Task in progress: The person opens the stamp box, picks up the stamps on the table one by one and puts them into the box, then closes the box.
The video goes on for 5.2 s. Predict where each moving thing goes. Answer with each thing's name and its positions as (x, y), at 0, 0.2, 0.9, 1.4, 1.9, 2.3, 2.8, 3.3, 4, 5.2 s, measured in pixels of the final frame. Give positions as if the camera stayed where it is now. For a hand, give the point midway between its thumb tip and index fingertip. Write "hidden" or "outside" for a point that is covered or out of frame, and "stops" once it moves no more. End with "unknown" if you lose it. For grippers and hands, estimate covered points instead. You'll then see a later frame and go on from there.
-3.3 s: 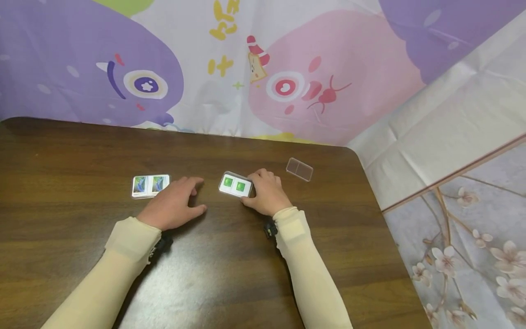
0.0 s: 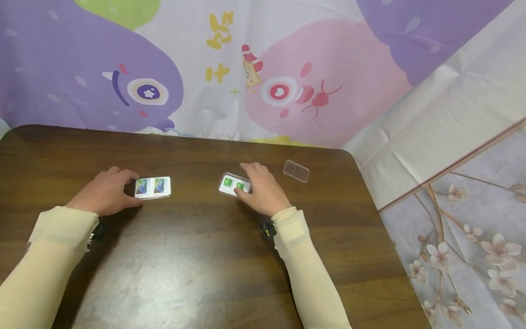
stamp box base with blue stamps: (153, 187) (153, 187) (174, 192) (196, 198) (201, 199) stops
left hand: (143, 189) (144, 189) (164, 192) (186, 198) (191, 200) stops
right hand: (237, 176) (237, 176) (237, 176) (238, 177) (238, 177) (237, 178) (235, 180) (255, 174) (296, 172) (296, 177)

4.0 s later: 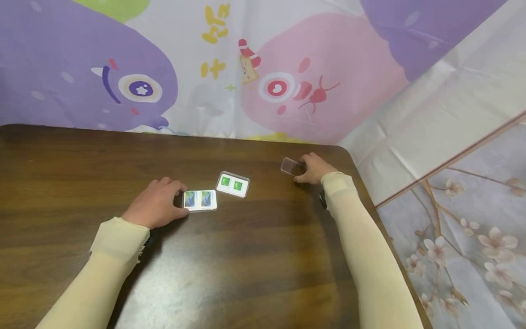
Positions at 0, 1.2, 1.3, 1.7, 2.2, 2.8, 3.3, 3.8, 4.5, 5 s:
clear plastic lid: (293, 167) (291, 167) (292, 167) (291, 167) (290, 169) (284, 173) (262, 156) (229, 160) (220, 170) (217, 173)
right hand: (293, 169) (293, 174) (293, 175) (293, 174) (292, 176) (286, 178) (266, 161) (234, 164) (227, 176) (224, 178)

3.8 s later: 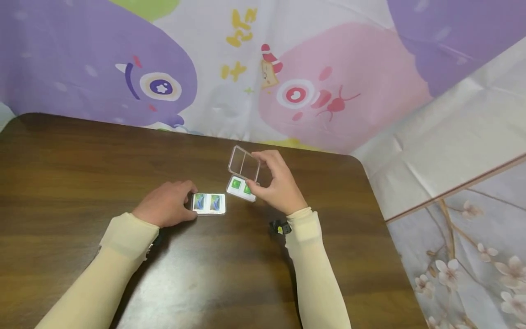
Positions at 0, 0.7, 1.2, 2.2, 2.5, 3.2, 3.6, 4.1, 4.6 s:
clear plastic lid: (245, 164) (235, 175) (231, 177) (215, 198) (212, 201) (212, 202) stops
right hand: (248, 168) (240, 179) (237, 181) (222, 199) (220, 202) (219, 203) stops

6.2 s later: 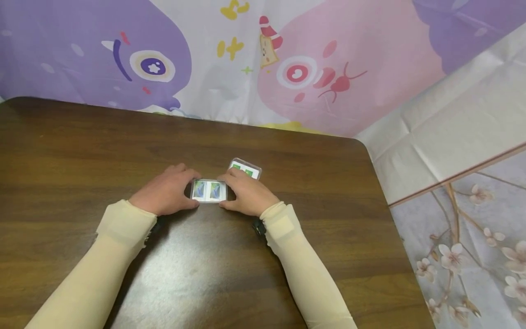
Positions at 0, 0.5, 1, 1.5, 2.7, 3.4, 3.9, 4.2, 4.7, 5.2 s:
stamp box base with blue stamps: (209, 191) (209, 191) (209, 192) (209, 192) (201, 185) stops
clear plastic lid: (209, 190) (209, 190) (209, 191) (209, 191) (201, 184) stops
right hand: (218, 191) (219, 189) (219, 188) (232, 173) (245, 169) stops

